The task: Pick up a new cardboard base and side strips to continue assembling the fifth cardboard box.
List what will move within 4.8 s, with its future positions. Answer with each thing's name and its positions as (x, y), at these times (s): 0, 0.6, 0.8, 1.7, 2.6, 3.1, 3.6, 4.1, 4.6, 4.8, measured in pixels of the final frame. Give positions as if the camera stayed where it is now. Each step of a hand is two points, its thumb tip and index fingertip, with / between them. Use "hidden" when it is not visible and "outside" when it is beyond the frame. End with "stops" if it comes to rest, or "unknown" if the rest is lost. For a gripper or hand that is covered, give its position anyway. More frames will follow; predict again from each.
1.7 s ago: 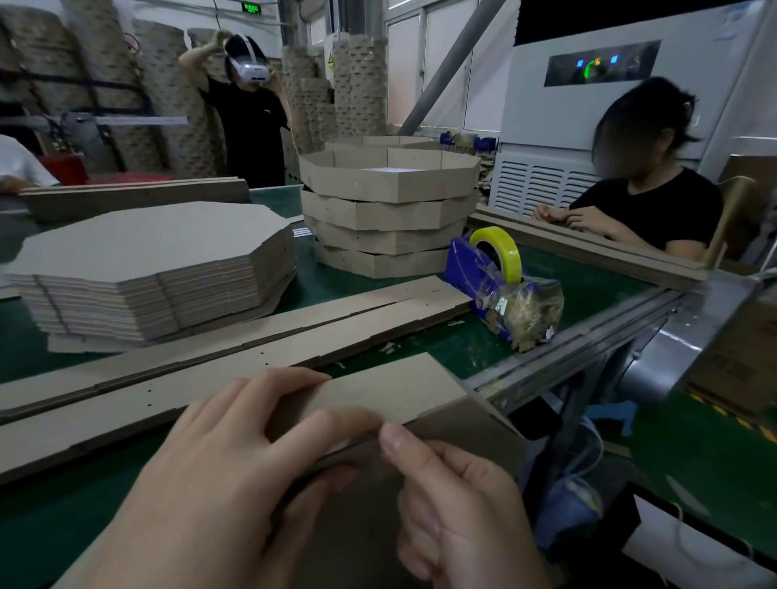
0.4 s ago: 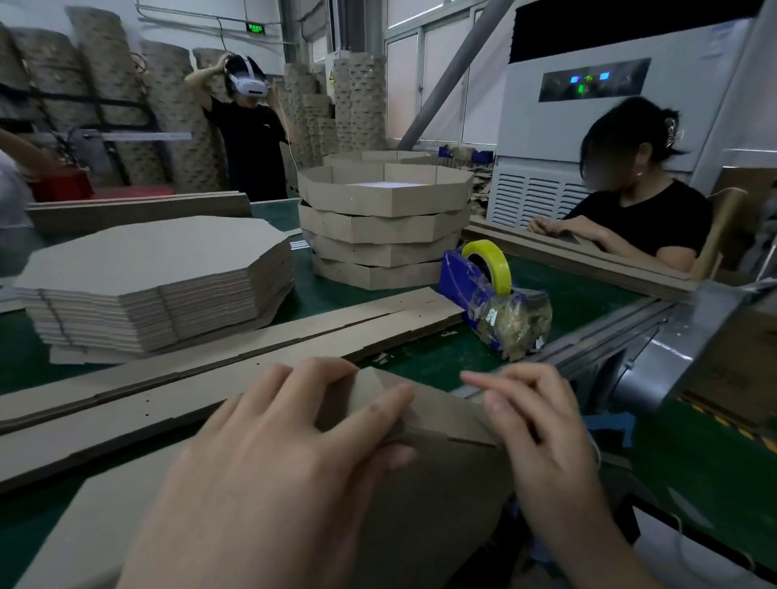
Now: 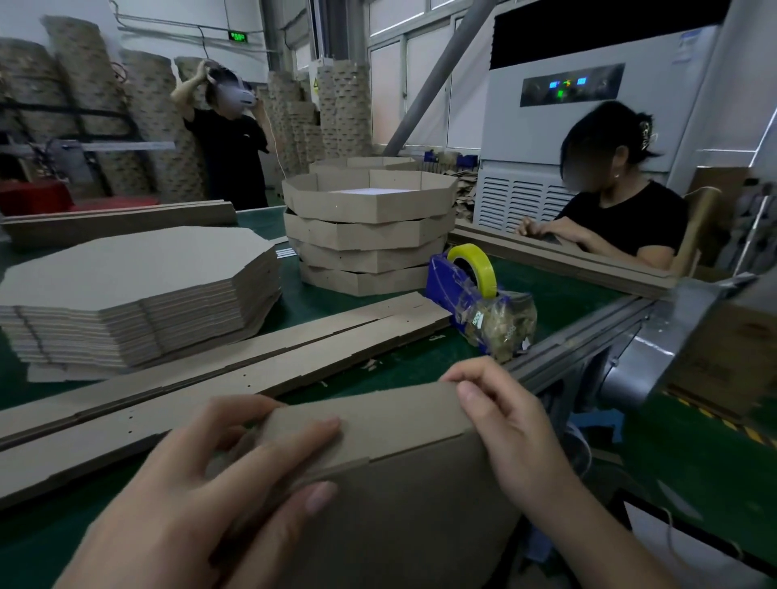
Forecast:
octagonal cardboard box: (382, 498) (365, 503) (362, 503) (355, 502) (339, 505) (344, 516) (347, 514) (359, 509) (371, 509) (362, 510)
left hand: (369, 519)/(378, 427) (343, 458)/(362, 432) (343, 464)/(363, 435) (334, 462)/(346, 429) (345, 513)/(349, 440) (355, 482)/(369, 462) (353, 445)/(326, 465) (337, 529)/(349, 441) (357, 468)/(366, 382) (332, 484)/(352, 399)
right hand: (460, 388)/(436, 387) (520, 276)/(515, 278) (517, 277)/(512, 295) (559, 336)/(559, 354) (349, 470)/(336, 501) (343, 511)/(324, 529) (374, 495)/(380, 525) (415, 462)/(414, 404) (485, 392)/(446, 390) (459, 388)/(431, 394)

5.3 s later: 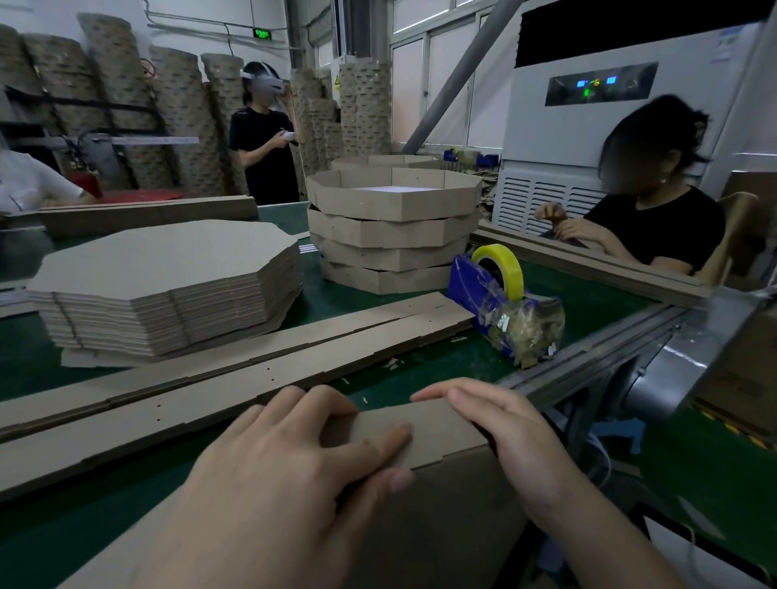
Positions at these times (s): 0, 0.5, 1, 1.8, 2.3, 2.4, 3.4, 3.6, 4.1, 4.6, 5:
octagonal cardboard box: (407, 516) (410, 508) (414, 502) (409, 500) (396, 510) (396, 514) (410, 517) (405, 513) (406, 517) (441, 527) (437, 506)
left hand: (408, 479)/(421, 455) (400, 476)/(415, 447) (409, 473)/(423, 444) (406, 480)/(401, 447) (399, 497)/(391, 461) (395, 509)/(387, 473) (434, 454)/(403, 473) (420, 450)/(392, 462) (394, 517)/(390, 419) (444, 458)/(428, 440) (441, 453)/(433, 428)
right hand: (447, 385)/(412, 399) (553, 274)/(537, 273) (536, 296)/(533, 298) (574, 334)/(576, 342) (399, 491)/(380, 494) (404, 481)/(383, 494) (403, 516)/(428, 560) (412, 514)/(392, 554) (424, 387)/(407, 425) (408, 399)/(432, 443) (519, 284)/(512, 286)

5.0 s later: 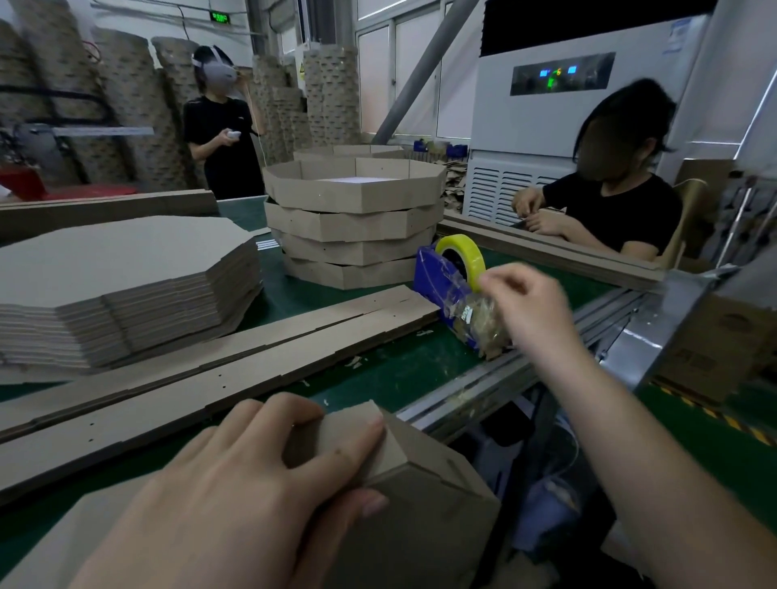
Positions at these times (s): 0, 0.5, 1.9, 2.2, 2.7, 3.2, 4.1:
octagonal cardboard box: (382, 522) (383, 519) (371, 533) (369, 536) (369, 542) (369, 540) (377, 525)
left hand: (383, 466)/(384, 434) (381, 472)/(381, 430) (374, 498)/(349, 421) (377, 502)/(396, 464) (379, 504)/(393, 467) (381, 510)/(390, 475) (388, 495)/(396, 464)
right hand: (478, 276)/(472, 278) (499, 285)/(500, 286) (404, 449)/(410, 457) (408, 448)/(414, 462) (398, 473)/(467, 482) (364, 418)/(375, 438) (506, 274)/(507, 283)

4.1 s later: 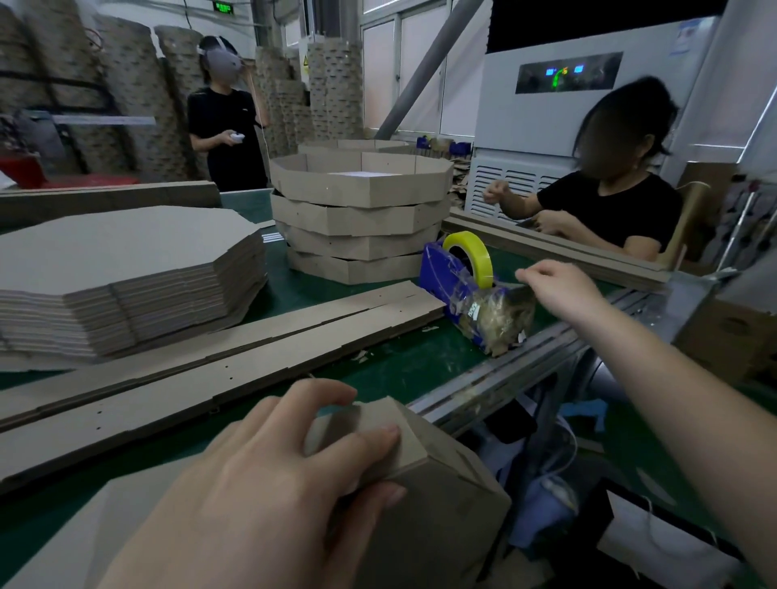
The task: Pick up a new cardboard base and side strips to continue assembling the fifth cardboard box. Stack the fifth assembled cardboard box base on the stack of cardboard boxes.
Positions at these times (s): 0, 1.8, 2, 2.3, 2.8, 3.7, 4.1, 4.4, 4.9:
octagonal cardboard box: (395, 516) hidden (396, 522) (400, 525) (390, 527) (299, 558) (319, 309) outside (329, 86)
right hand: (514, 272)/(514, 281) (390, 401)/(407, 428) (393, 406)/(414, 427) (397, 419)/(422, 439) (407, 429)/(437, 437) (323, 560)/(291, 400) unknown

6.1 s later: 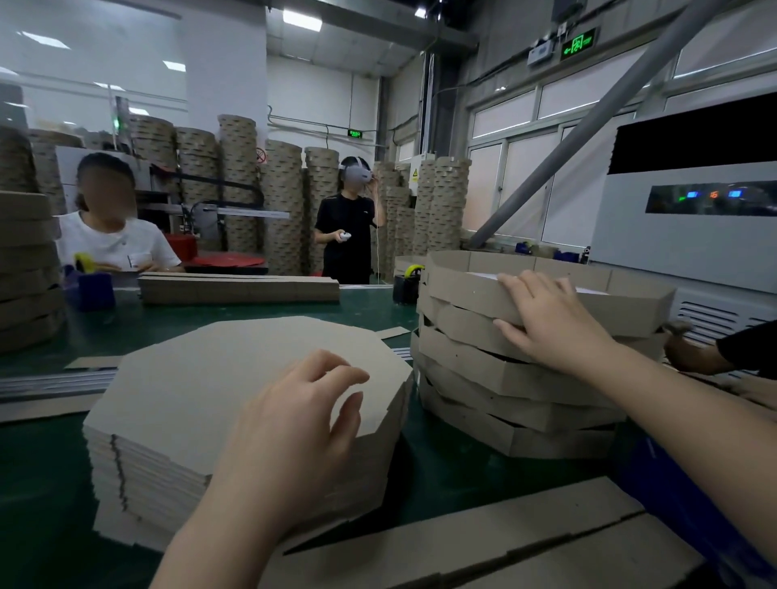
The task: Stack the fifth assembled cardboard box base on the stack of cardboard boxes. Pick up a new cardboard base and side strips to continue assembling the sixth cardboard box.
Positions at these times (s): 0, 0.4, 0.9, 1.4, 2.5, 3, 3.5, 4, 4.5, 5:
flat octagonal cardboard base: (237, 383) (254, 388) outside outside hidden outside outside outside stops
long cardboard side strip: (583, 561) (583, 561) (583, 561) (583, 561) (583, 561) (583, 561) outside outside outside outside
left hand: (360, 395)/(369, 377) (338, 435)/(343, 408) outside unknown
right hand: (493, 316)/(500, 270) (430, 412)/(426, 373) outside/(376, 510) unknown

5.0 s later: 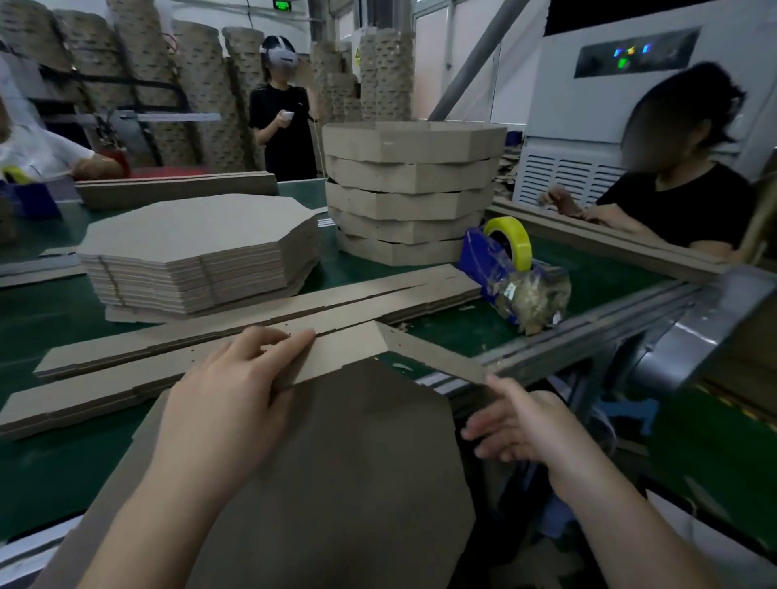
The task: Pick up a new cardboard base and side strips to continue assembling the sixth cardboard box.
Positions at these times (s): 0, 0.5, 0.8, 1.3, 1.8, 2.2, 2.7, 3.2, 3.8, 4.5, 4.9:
flat octagonal cardboard base: (322, 486) (322, 510) (319, 488) (317, 491) (335, 496) (335, 499) (333, 500) (335, 501) (331, 501) (366, 467) (366, 465)
long cardboard side strip: (431, 353) (371, 381) (366, 335) (366, 361) (350, 369) (346, 368) (342, 367) (346, 372) (363, 377) (405, 359) (411, 360)
left hand: (288, 398)/(312, 340) (314, 409)/(333, 351) (291, 403)/(254, 385) (312, 429)/(260, 345) (326, 435)/(272, 344) (312, 433)/(263, 348) (310, 432)/(263, 349) (310, 425)/(306, 367) (331, 393)/(350, 365) (368, 375)/(392, 352) (371, 374)/(395, 351)
right hand: (485, 374)/(467, 427) (355, 395)/(346, 348) (386, 354)/(378, 321) (399, 381)/(385, 322) (390, 398)/(370, 336) (393, 391)/(373, 333) (384, 387)/(366, 334) (386, 409)/(359, 341) (375, 402)/(353, 340) (539, 244)/(535, 247) (545, 265)/(541, 272)

